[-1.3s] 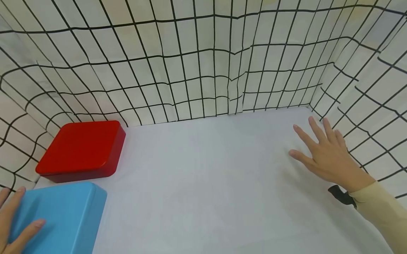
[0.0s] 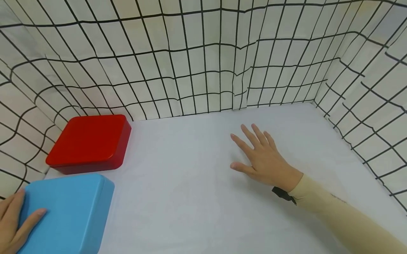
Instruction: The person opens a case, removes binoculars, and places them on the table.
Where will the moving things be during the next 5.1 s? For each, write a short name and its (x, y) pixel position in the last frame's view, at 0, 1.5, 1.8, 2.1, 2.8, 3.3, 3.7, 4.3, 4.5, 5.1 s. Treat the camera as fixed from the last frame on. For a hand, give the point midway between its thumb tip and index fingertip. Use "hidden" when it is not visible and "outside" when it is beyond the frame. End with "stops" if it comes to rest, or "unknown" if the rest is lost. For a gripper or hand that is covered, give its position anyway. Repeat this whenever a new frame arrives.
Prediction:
light blue case lid: (56, 215) (59, 217) (63, 216) (70, 214) (80, 214) (82, 214) (81, 214) (81, 214) (82, 213) (90, 211)
light blue case base: (66, 221) (68, 223) (72, 222) (78, 220) (87, 220) (88, 220) (87, 220) (87, 220) (88, 219) (96, 217)
left hand: (24, 197) (27, 218) (32, 218) (39, 217) (47, 218) (49, 216) (50, 215) (47, 216) (48, 216) (59, 212)

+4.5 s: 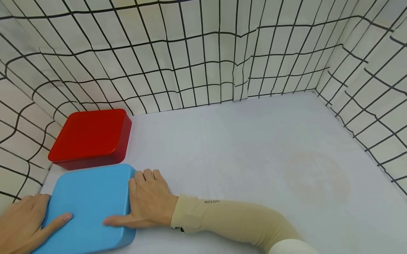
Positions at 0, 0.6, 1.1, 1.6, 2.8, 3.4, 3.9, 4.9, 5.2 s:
light blue case lid: (86, 208) (95, 206) (107, 203) (120, 196) (153, 178) (170, 168) (183, 161) (211, 151) (218, 148)
light blue case base: (93, 214) (101, 211) (113, 209) (125, 202) (156, 183) (172, 174) (185, 167) (212, 156) (219, 154)
left hand: (53, 212) (64, 207) (77, 201) (90, 193) (124, 176) (141, 167) (154, 160) (182, 150) (189, 147)
right hand: (117, 206) (124, 201) (137, 196) (148, 190) (178, 173) (193, 164) (204, 159) (230, 149) (236, 145)

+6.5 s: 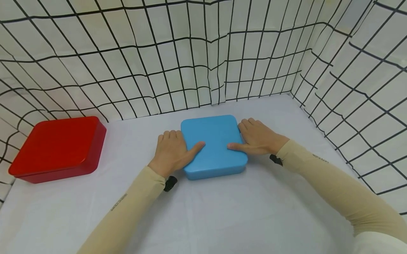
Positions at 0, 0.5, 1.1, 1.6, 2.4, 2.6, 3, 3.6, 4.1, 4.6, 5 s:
light blue case lid: (214, 143) (219, 140) (227, 135) (232, 132) (238, 130) stops
light blue case base: (214, 150) (219, 146) (227, 142) (231, 138) (237, 136) stops
left hand: (184, 143) (190, 139) (198, 134) (203, 131) (209, 130) (209, 131) (202, 127) (195, 123) (200, 128) (200, 130) (201, 132)
right hand: (227, 138) (232, 135) (238, 129) (243, 127) (247, 122) (248, 121) (250, 113) (257, 108) (255, 115) (252, 121) (254, 122)

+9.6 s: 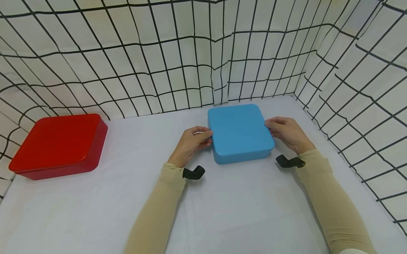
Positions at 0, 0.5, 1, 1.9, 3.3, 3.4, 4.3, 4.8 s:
light blue case lid: (240, 129) (240, 129) (240, 129) (240, 128) (242, 127) (243, 126) (251, 119) (260, 116)
left hand: (204, 133) (204, 133) (204, 132) (205, 131) (206, 129) (206, 129) (213, 122) (222, 118)
right hand: (257, 123) (257, 123) (256, 122) (257, 122) (260, 121) (260, 120) (269, 112) (277, 112)

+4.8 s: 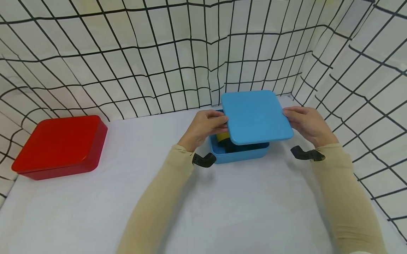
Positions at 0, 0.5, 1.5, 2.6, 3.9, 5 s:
light blue case lid: (256, 116) (264, 117) (280, 118) (291, 120) (294, 127) (290, 128)
left hand: (219, 118) (227, 118) (243, 120) (254, 121) (254, 108) unknown
right hand: (273, 112) (280, 113) (296, 112) (305, 115) (307, 119) (312, 116)

